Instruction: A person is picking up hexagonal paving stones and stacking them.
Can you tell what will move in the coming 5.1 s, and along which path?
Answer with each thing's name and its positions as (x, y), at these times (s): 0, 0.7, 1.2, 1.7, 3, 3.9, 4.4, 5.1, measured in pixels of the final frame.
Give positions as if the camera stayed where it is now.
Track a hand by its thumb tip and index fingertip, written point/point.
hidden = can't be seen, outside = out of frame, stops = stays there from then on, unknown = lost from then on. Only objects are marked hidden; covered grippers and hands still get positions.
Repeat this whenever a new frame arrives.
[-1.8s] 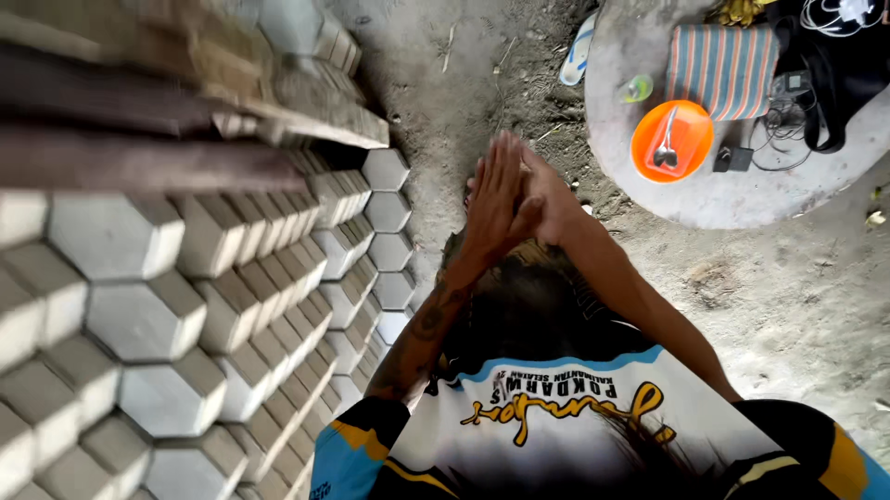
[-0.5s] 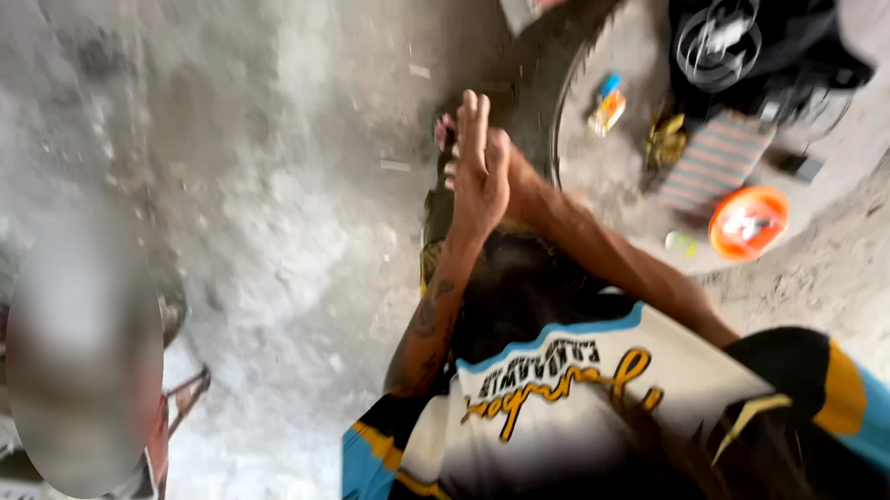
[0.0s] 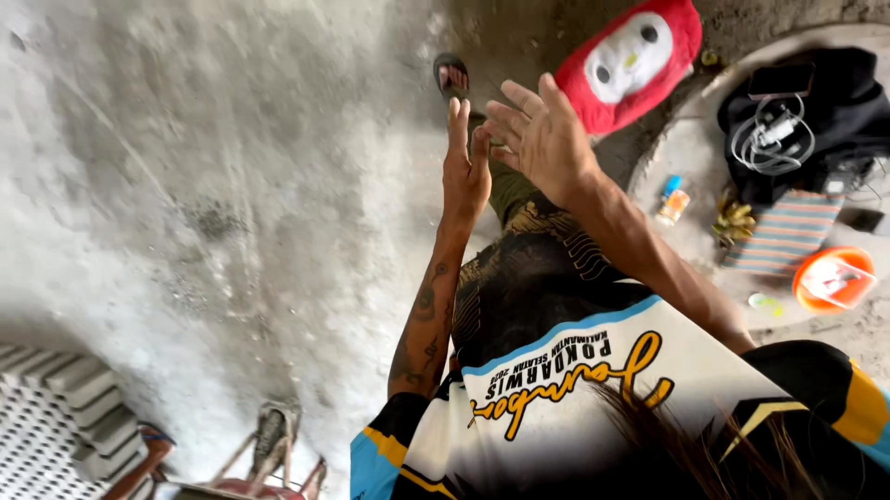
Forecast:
left hand: (482, 133)/(465, 100) outside outside unknown
right hand: (549, 80)/(505, 85) outside outside unknown

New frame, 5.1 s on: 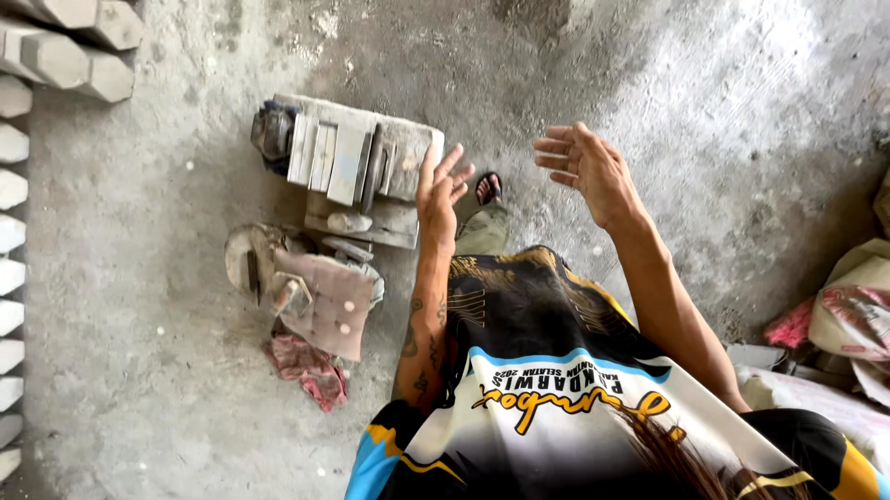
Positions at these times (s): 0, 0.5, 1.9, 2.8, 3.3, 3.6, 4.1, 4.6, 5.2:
left hand: (446, 178)/(436, 145) outside outside outside outside outside outside outside outside
right hand: (579, 132)/(549, 133) outside outside outside outside outside outside outside outside

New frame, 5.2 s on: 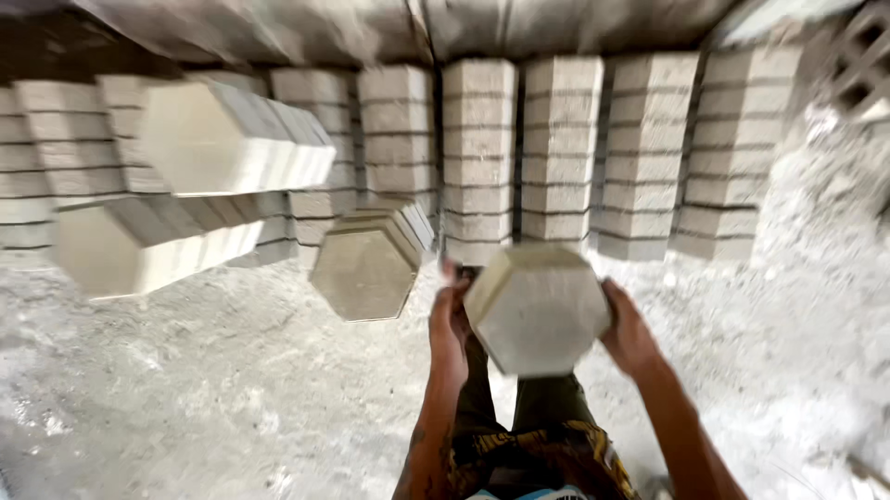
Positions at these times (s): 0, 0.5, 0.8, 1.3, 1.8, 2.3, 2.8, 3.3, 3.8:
small stack of hexagonal paving stones: (538, 314) (500, 422) (463, 483) outside outside outside outside outside outside
left hand: (447, 289)/(469, 281) (417, 429)/(442, 414) outside outside outside outside outside outside outside
right hand: (607, 285)/(584, 283) (528, 391)/(520, 387) (437, 467)/(455, 441) outside outside outside outside outside outside

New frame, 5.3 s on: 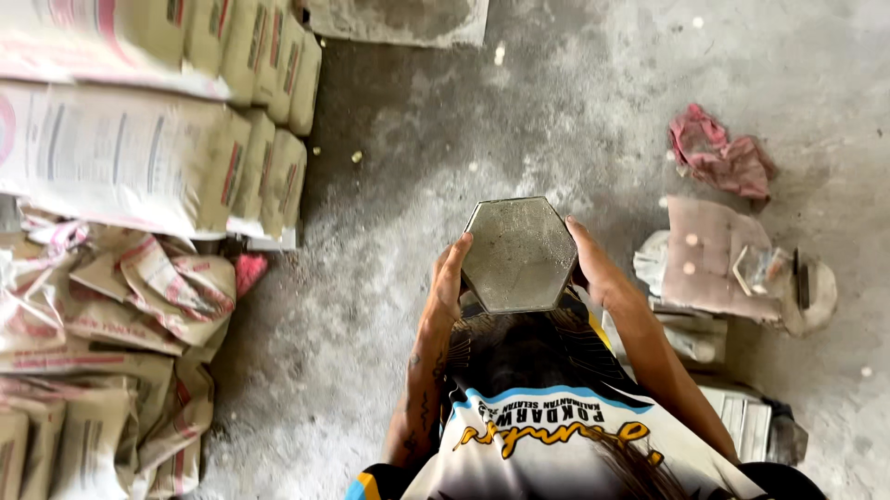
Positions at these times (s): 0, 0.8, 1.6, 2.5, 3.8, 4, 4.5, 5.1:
small stack of hexagonal paving stones: (519, 254) outside outside outside outside outside outside outside
left hand: (464, 219)/(471, 237) outside outside outside outside outside outside outside
right hand: (565, 210)/(569, 225) outside outside outside outside outside outside outside

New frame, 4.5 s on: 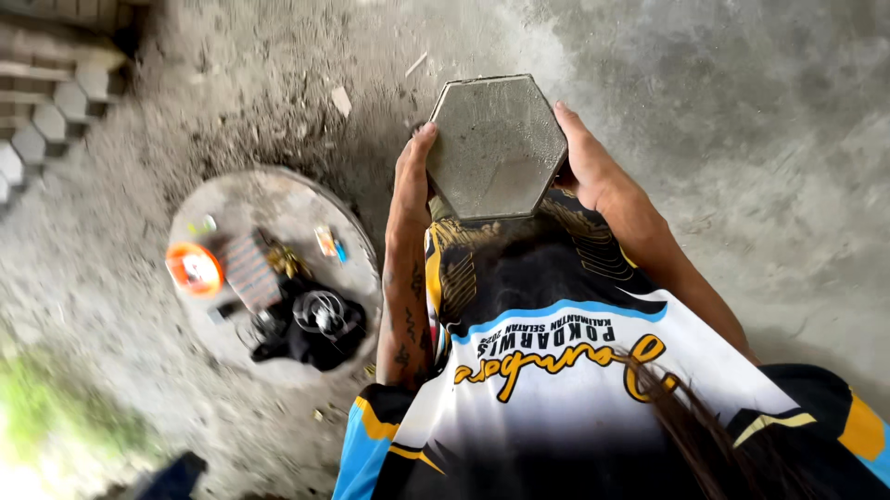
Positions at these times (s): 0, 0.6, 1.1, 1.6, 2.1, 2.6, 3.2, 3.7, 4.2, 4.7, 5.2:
small stack of hexagonal paving stones: (495, 147) outside outside outside outside outside outside outside outside outside outside
left hand: (436, 117)/(443, 124) outside outside outside outside outside outside outside outside outside outside
right hand: (552, 98)/(534, 120) outside outside/(157, 17) outside outside outside outside outside outside outside outside

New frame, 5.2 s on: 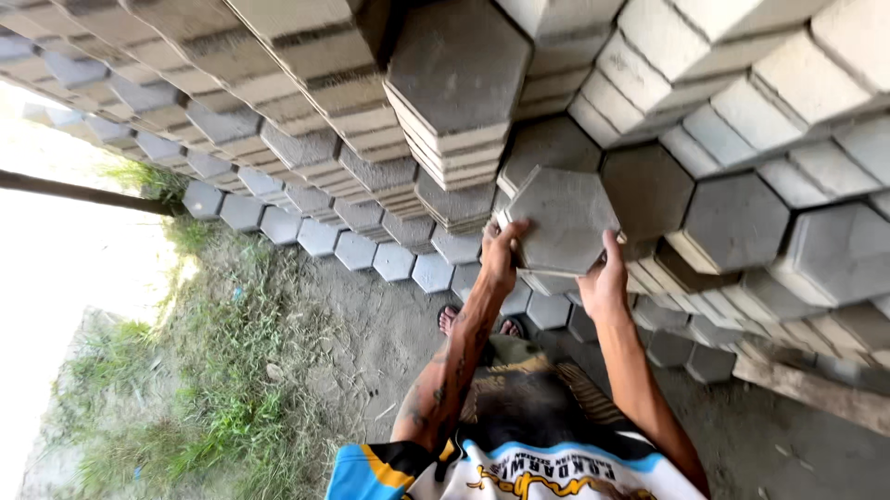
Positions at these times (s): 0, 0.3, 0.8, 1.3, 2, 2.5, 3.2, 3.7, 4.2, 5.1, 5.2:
small stack of hexagonal paving stones: (562, 219) (562, 200) (565, 176) (571, 169) (571, 169) (571, 169) (571, 169) (571, 169) (571, 169) (559, 176) (559, 180)
grey hexagonal paving stone: (458, 65) (458, 65) (458, 65) (458, 65) (455, 114) (466, 118) (467, 107) (467, 72) (467, 74) (456, 66) (456, 66)
left hand: (528, 218)/(514, 214) (534, 191)/(511, 201) (535, 163)/(485, 189) (429, 164)/(396, 122) (430, 220)/(373, 159) (460, 212)/(384, 157) (444, 179)/(389, 137) (451, 140)/(402, 103) (453, 138)/(395, 101) (528, 183)/(508, 198) (535, 191)/(524, 211)
right hand: (609, 222)/(598, 225) (575, 210)/(576, 217) (590, 180)/(578, 194) (547, 66)/(579, 67) (457, 199)/(498, 173) (493, 149)/(522, 124) (462, 167)/(515, 117) (457, 113)/(503, 53) (464, 119)/(504, 71) (579, 194)/(564, 206) (577, 203)/(567, 212)

